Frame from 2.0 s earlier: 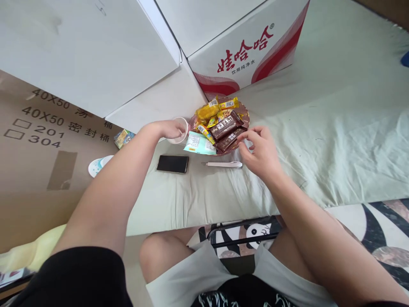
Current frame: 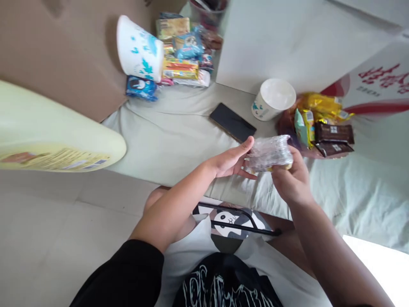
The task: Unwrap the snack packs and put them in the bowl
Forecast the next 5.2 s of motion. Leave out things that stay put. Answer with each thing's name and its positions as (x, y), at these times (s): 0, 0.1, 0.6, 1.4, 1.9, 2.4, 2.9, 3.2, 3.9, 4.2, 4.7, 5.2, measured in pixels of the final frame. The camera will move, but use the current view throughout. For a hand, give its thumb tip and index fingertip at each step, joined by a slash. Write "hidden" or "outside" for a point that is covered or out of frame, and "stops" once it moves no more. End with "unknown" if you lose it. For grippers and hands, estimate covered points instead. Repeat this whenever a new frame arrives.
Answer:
yellow cookie pack: (268, 155) (269, 160) (258, 146) (260, 149) (264, 164) (261, 162) (256, 156) (254, 156) (268, 168) (268, 172) (266, 165) (263, 168)
brown cookie pack: hidden hidden hidden hidden hidden (255, 162) (248, 155) (247, 154) (259, 167) (262, 161) (264, 159) (246, 162)
clear plastic wrap: (268, 153) (269, 159) (257, 146) (260, 148) (275, 170) (272, 167) (263, 159) (270, 159) (263, 171) (253, 169) (245, 172) (235, 162)
left hand: (263, 140)/(263, 158) (278, 159)/(269, 155) (265, 149)/(257, 136) (266, 152)/(254, 134) (265, 172)/(265, 150) (262, 144)/(255, 146) (256, 158)/(256, 143) (257, 157)/(256, 153) (279, 151)/(254, 159) (264, 145)/(241, 165) (252, 165)/(228, 172) (235, 144)/(216, 160)
right hand: (275, 165)/(276, 148) (271, 174)/(277, 154) (295, 165)/(290, 161) (293, 165)/(293, 157) (294, 172)/(289, 174) (293, 174)/(290, 175) (285, 172)/(284, 167) (305, 165)/(302, 166) (279, 177)/(273, 166) (287, 172)/(267, 160) (280, 163)/(274, 156) (267, 173)/(264, 159)

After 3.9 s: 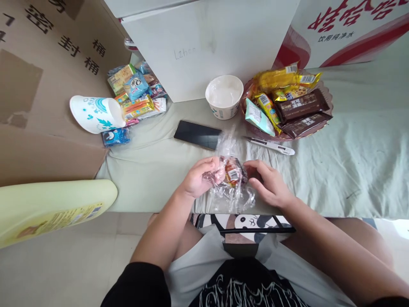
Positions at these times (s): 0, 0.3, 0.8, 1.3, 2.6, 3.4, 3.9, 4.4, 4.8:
yellow cookie pack: (233, 174) (237, 177) (229, 172) (237, 170) (339, 46) (332, 78) (330, 90) stops
brown cookie pack: (233, 171) (236, 163) (235, 162) (226, 167) (261, 89) stops
clear plastic wrap: (230, 177) (221, 178) (210, 186) (205, 177) (204, 186) (198, 180) (206, 208) (242, 174) (226, 174)
left hand: (218, 163)/(208, 174) (206, 159)/(206, 180) (195, 186)/(196, 190) (180, 168)/(182, 182) (181, 168)/(178, 177) (181, 170)/(186, 182) (180, 171)/(179, 185) (225, 163)/(221, 162) (200, 138)/(201, 149)
right hand: (247, 179)/(241, 168) (251, 173)/(236, 162) (238, 168)/(230, 162) (240, 176)/(235, 162) (318, 71)/(332, 13) (298, 91)/(295, 88) (219, 200)/(217, 195) (257, 171)/(260, 172) (259, 184)/(268, 180)

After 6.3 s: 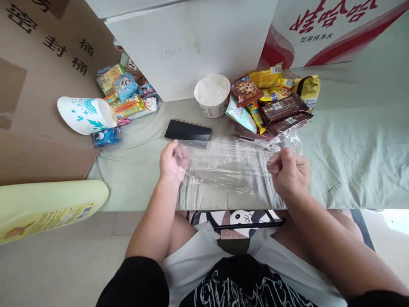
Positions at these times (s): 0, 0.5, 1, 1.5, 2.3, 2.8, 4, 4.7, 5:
clear plastic wrap: (230, 162) (228, 158) (232, 166) (230, 174) (231, 177) (222, 169) (222, 213) (235, 158) (227, 165)
left hand: (180, 138)/(176, 155) (173, 140)/(176, 152) (181, 145)/(180, 144) (191, 161)/(185, 166) (189, 168)/(186, 169) (176, 153)/(175, 153) (202, 196)/(233, 172) (241, 178)/(229, 150) (222, 160)/(226, 157)
right hand: (285, 146)/(269, 165) (263, 165)/(259, 166) (282, 155)/(276, 158) (267, 152)/(269, 153) (270, 151)/(272, 151) (273, 150)/(270, 163) (220, 208)/(219, 205) (234, 166)/(238, 170) (237, 163)/(240, 164)

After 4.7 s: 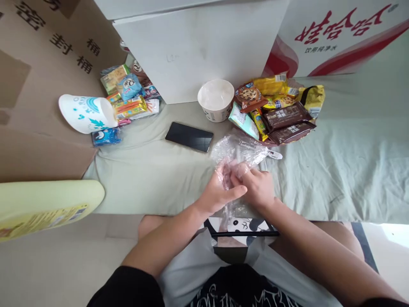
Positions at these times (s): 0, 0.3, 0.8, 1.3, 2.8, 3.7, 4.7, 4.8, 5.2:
clear plastic wrap: (236, 164) (228, 170) (229, 178) (234, 189) (230, 172) (232, 176) (218, 97) stops
left hand: (243, 185)/(231, 155) (223, 165)/(227, 162) (227, 170)/(231, 159) (218, 169)/(217, 172) (209, 157)/(211, 164) (233, 177)/(237, 168) (220, 100)/(225, 98) (220, 84)/(221, 90) (179, 159)/(169, 170)
right hand: (236, 171)/(239, 176) (238, 169)/(242, 170) (241, 173)/(234, 177) (249, 168)/(248, 173) (261, 158)/(251, 170) (238, 185)/(237, 184) (255, 169)/(253, 174) (255, 172)/(253, 177) (240, 187)/(240, 187)

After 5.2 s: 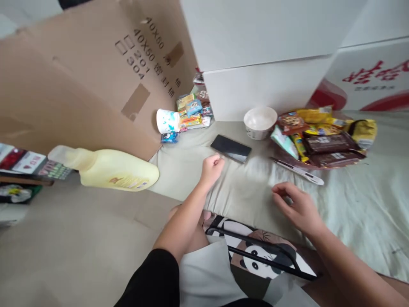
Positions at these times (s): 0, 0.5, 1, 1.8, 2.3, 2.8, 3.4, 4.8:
white utility knife: (299, 172) (299, 172) (299, 172) (299, 172) (293, 171) (293, 177) (268, 179) (293, 169)
yellow snack bar packs: (190, 121) (190, 121) (191, 127) (217, 158) (238, 161) (252, 155) (251, 152) (255, 179)
clear plastic wrap: (190, 121) (190, 121) (191, 127) (218, 161) (238, 162) (255, 157) (253, 154) (253, 176)
left hand: (222, 160)/(214, 166) (199, 145)/(193, 155) (202, 149)/(194, 158) (219, 160)/(221, 153) (237, 160)/(235, 152) (253, 165)/(245, 152) (253, 164)/(239, 148) (244, 159)/(239, 163)
right hand: (274, 194)/(274, 195) (201, 137)/(198, 133) (198, 132)/(199, 128) (221, 185)/(226, 172) (288, 179)/(293, 168) (292, 180)/(290, 176) (269, 183)/(261, 176) (262, 190)/(262, 178)

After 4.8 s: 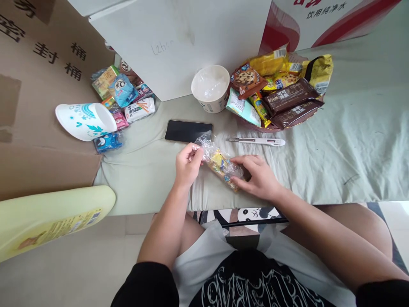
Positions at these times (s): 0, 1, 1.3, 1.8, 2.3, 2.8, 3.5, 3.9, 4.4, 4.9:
yellow snack bar packs: (223, 166) (225, 161) (223, 170) (222, 178) (228, 168) (234, 172) (229, 168) (233, 168) (233, 175) (236, 169)
clear plastic wrap: (220, 163) (228, 162) (224, 179) (221, 193) (228, 188) (234, 190) (225, 179) (229, 186) (225, 175) (228, 169)
left hand: (204, 148)/(200, 154) (201, 164)/(202, 167) (193, 175)/(192, 181) (198, 178)/(195, 190) (218, 180)/(214, 170) (217, 184)/(217, 179) (208, 166)/(207, 173) (218, 178)/(216, 179) (206, 160)/(204, 170) (217, 164)/(212, 173)
right hand: (233, 175)/(229, 162) (259, 161)/(256, 163) (260, 177)/(257, 186) (250, 185)/(263, 193) (255, 174)/(255, 174) (241, 180)/(232, 173) (237, 183)/(225, 179) (235, 187)/(229, 186) (232, 186)/(221, 175) (235, 180)/(223, 172)

